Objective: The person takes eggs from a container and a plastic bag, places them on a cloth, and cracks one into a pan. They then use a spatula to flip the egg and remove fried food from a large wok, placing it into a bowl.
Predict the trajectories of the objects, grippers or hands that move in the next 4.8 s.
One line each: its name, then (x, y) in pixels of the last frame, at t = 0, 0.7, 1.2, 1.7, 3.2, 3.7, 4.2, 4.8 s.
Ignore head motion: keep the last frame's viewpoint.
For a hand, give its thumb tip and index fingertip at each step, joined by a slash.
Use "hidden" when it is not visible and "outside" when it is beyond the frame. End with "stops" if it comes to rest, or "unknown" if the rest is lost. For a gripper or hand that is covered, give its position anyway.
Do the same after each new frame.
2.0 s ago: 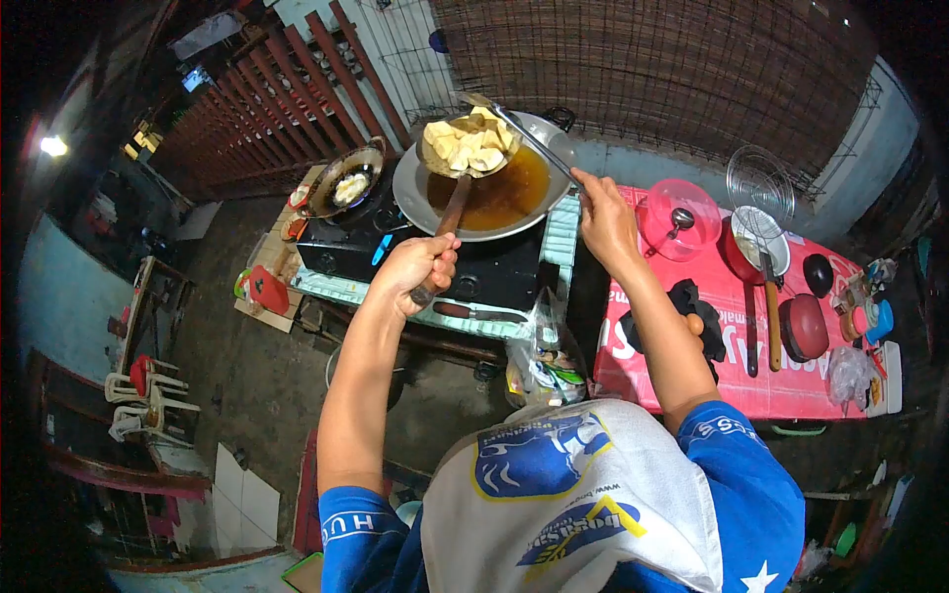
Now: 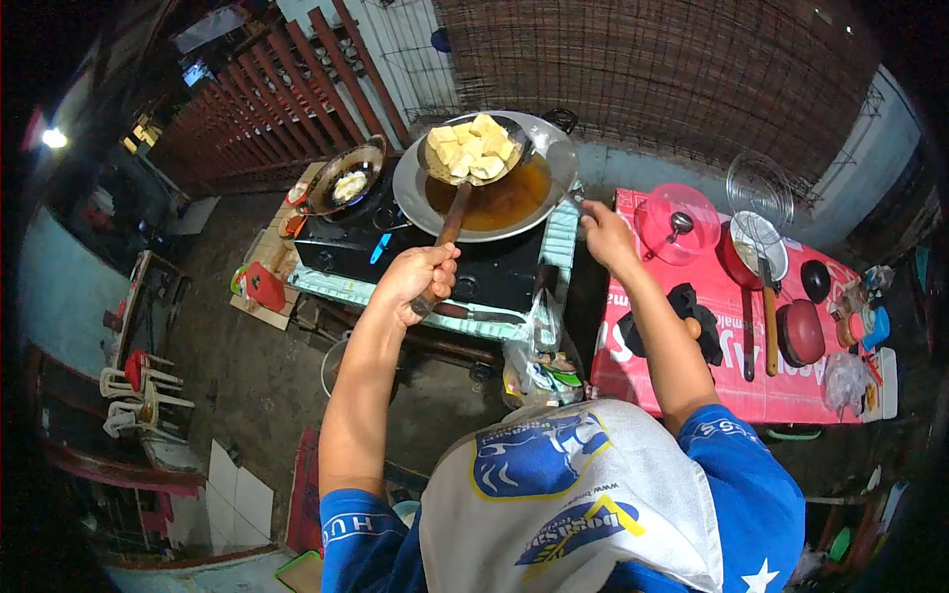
wooden-handled skimmer with fried tofu: hidden (551, 147) (669, 207) (677, 227) stops
metal spatula: (555, 181) (626, 196) (749, 244) (743, 230) (769, 253) stops
right hand: (585, 217)/(586, 200) (658, 236)/(651, 224) (754, 302)/(761, 288) (752, 300)/(758, 285) (768, 310)/(779, 293) (777, 319)/(783, 316) (785, 312)/(789, 310) (772, 306)/(782, 297)

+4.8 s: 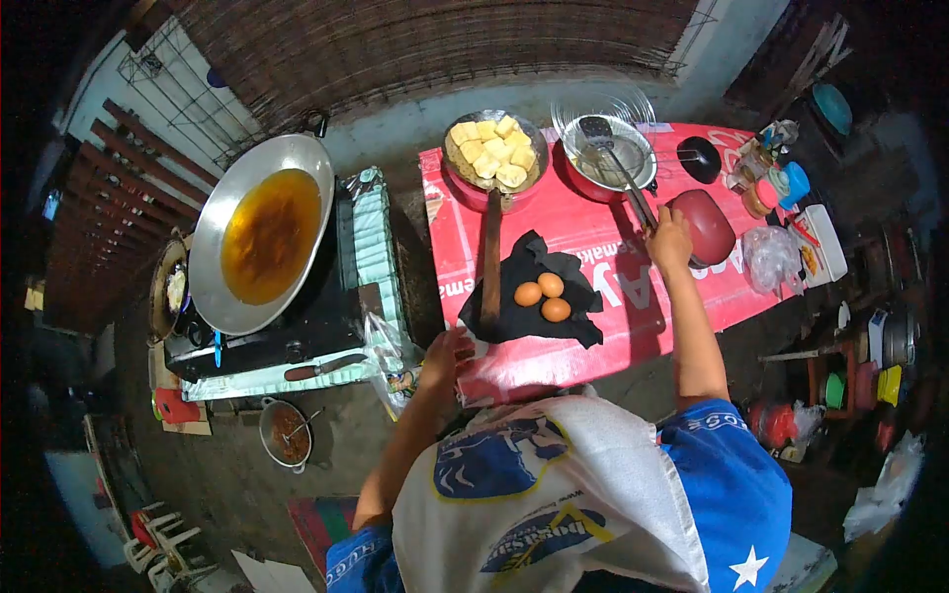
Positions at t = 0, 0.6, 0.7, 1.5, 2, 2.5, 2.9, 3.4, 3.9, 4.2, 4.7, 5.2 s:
metal spatula: (621, 170) (621, 170) (626, 174) (144, 298) (149, 308) (153, 301) (159, 316) (163, 314) (142, 323) (147, 313) (169, 318) (181, 323)
left hand: (452, 331)/(465, 333) (484, 349)/(497, 350) (504, 397)/(516, 386) (348, 486)/(351, 480) (328, 540)/(332, 542) (310, 506)/(314, 507) (308, 512)/(310, 511) (308, 525)/(303, 516) (300, 516)/(303, 515) (292, 519)/(297, 517) (297, 518)/(298, 516) (310, 494)/(313, 495)
right hand: (645, 227)/(655, 211) (648, 214)/(656, 211) (653, 211)/(659, 206) (145, 292)/(143, 281) (120, 304)/(120, 296) (124, 295)/(125, 286) (147, 315)/(151, 306) (171, 328)/(171, 322) (153, 346)/(148, 336) (159, 337)/(154, 325) (185, 348)/(175, 333) (293, 486)/(291, 478)

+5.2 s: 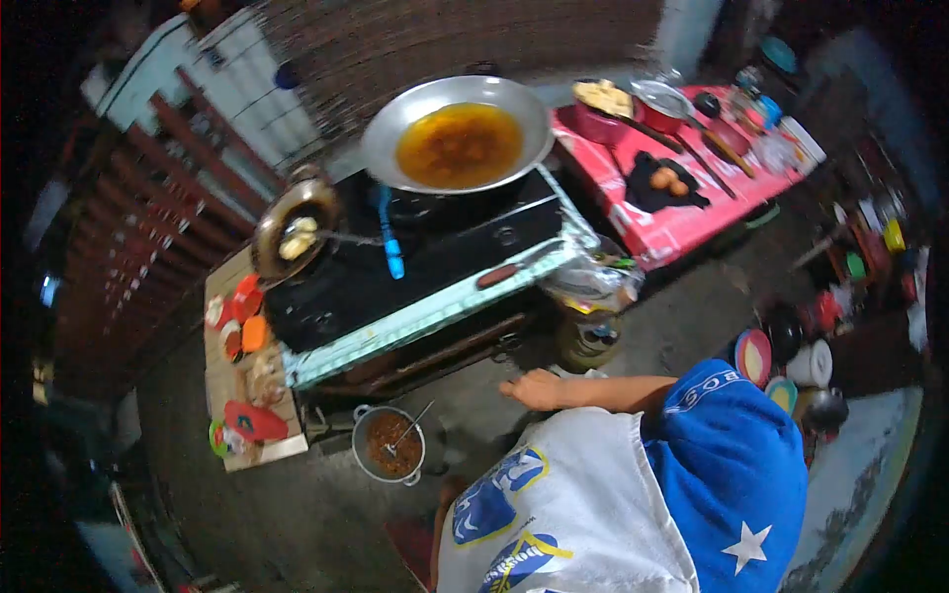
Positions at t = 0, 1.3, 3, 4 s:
left hand: (462, 477)/(463, 480) (554, 406)/(544, 413) (524, 530)/(528, 530) outside
right hand: (518, 397)/(511, 392) (659, 315)/(656, 312) (534, 403)/(534, 399) (283, 507)/(286, 504)

